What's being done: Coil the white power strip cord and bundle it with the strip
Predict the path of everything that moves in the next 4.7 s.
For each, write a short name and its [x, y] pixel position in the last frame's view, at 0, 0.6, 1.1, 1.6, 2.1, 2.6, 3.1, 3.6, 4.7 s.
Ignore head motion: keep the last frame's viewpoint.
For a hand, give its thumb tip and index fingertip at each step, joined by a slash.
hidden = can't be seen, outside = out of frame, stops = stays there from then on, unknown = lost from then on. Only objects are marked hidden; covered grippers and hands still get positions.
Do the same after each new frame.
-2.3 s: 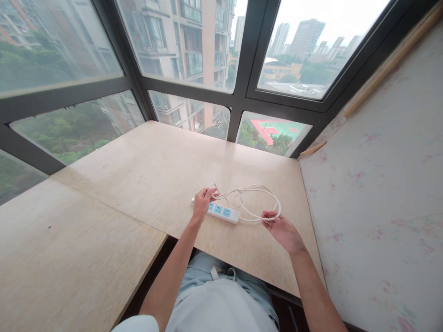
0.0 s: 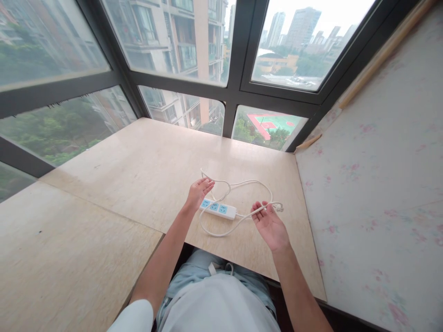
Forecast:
left hand: [210, 180]/[209, 180] [200, 198]/[194, 192] [172, 192]/[173, 186] [169, 164]/[169, 159] [172, 176]/[173, 168] [174, 209]/[167, 201] [181, 227]/[169, 216] [175, 199]/[174, 198] [201, 182]/[205, 182]
right hand: [268, 204]/[264, 204] [250, 183]/[249, 178] [201, 192]/[191, 192] [193, 222]/[190, 218] [203, 226]/[202, 223] [190, 226]/[192, 224] [206, 194]/[204, 194] [207, 190]/[202, 185] [205, 179]/[207, 182]

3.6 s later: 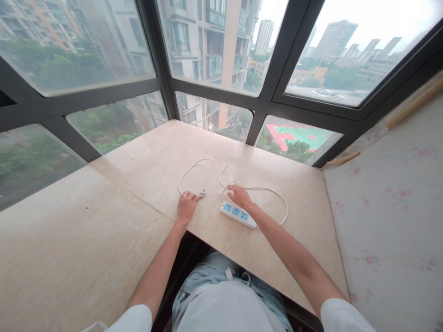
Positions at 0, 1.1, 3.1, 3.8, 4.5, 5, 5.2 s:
left hand: [198, 197]/[197, 197] [224, 185]/[228, 185] [217, 195]/[217, 195] [230, 205]/[234, 207] [266, 218]/[267, 220] [235, 222]/[240, 210] [232, 223]/[235, 210]
right hand: [229, 194]/[225, 188] [229, 182]/[230, 186] [276, 177]/[274, 183] [263, 183]/[263, 178] [267, 216]/[263, 210] [266, 231]/[263, 222] [280, 226]/[274, 226]

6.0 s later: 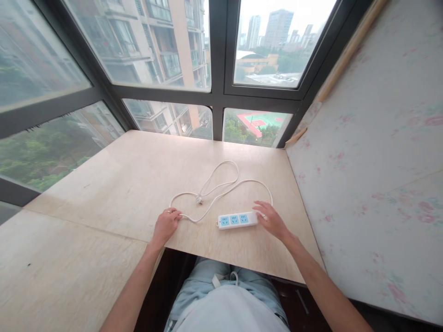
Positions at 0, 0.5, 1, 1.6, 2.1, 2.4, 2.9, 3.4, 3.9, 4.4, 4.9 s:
white power strip with cord: [237, 219] [240, 229] [253, 234] [264, 210] [263, 208] [259, 210] [257, 210] [261, 203] [262, 207] [262, 209] [264, 204]
left hand: [179, 216]/[182, 215] [171, 217]/[176, 216] [188, 201]/[186, 195] [201, 199]/[193, 199] [197, 186]/[197, 194] [196, 196]/[199, 201] [207, 212]/[200, 185] [198, 204]/[195, 213] [195, 198]/[200, 197] [228, 217]/[233, 216] [201, 208]/[202, 204]
right hand: [259, 214]/[251, 209] [255, 231]/[241, 220] [269, 228]/[252, 221] [271, 200]/[259, 196] [208, 204]/[206, 193] [204, 211]/[203, 200] [224, 207]/[216, 201] [238, 187]/[231, 194] [239, 197]/[238, 194] [224, 200]/[226, 196] [229, 196]/[225, 186]

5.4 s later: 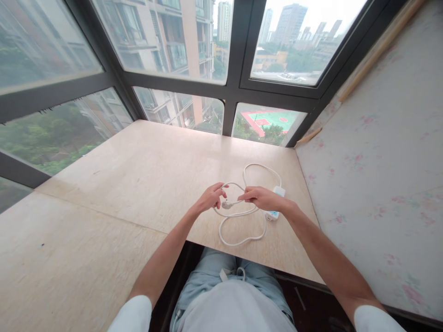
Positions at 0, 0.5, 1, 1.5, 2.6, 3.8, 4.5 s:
left hand: [224, 193]/[229, 189] [234, 189]/[230, 197] [213, 188]/[215, 193] [217, 205]/[220, 209] [201, 198]/[203, 212] [222, 197]/[218, 212] [202, 197]/[208, 202]
right hand: [248, 199]/[237, 203] [235, 186]/[235, 183] [247, 191]/[239, 198] [240, 185]/[240, 194] [234, 213]/[234, 207] [240, 214]/[242, 215] [245, 202]/[245, 206]

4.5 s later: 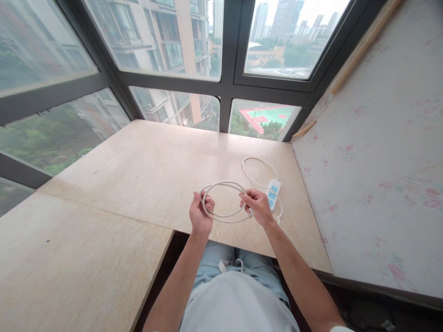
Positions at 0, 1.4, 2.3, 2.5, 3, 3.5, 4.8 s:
left hand: [199, 190]/[205, 194] [257, 211]/[246, 215] [247, 207]/[249, 224] [246, 208]/[247, 224] [242, 206]/[243, 219] [243, 208]/[246, 223] [220, 191]/[220, 208]
right hand: [240, 193]/[240, 198] [239, 210]/[240, 200] [255, 224]/[243, 213] [252, 222]/[243, 218] [249, 223]/[244, 207] [250, 219]/[255, 219] [264, 234]/[260, 226]

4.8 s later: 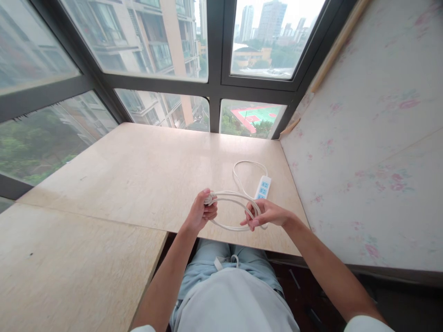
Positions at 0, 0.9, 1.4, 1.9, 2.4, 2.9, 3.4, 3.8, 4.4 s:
left hand: [210, 189]/[211, 205] [196, 201]/[214, 198] [227, 181]/[225, 196] [206, 170]/[199, 189] [183, 159]/[183, 183] [166, 167]/[179, 185] [167, 167]/[183, 185] [168, 166]/[184, 184] [162, 171]/[176, 188]
right hand: [254, 227]/[250, 220] [227, 184]/[237, 195] [221, 184]/[231, 192] [249, 212]/[244, 202] [240, 184]/[238, 189] [235, 168]/[229, 164] [235, 180]/[228, 169] [235, 193]/[211, 179] [223, 208]/[215, 205]

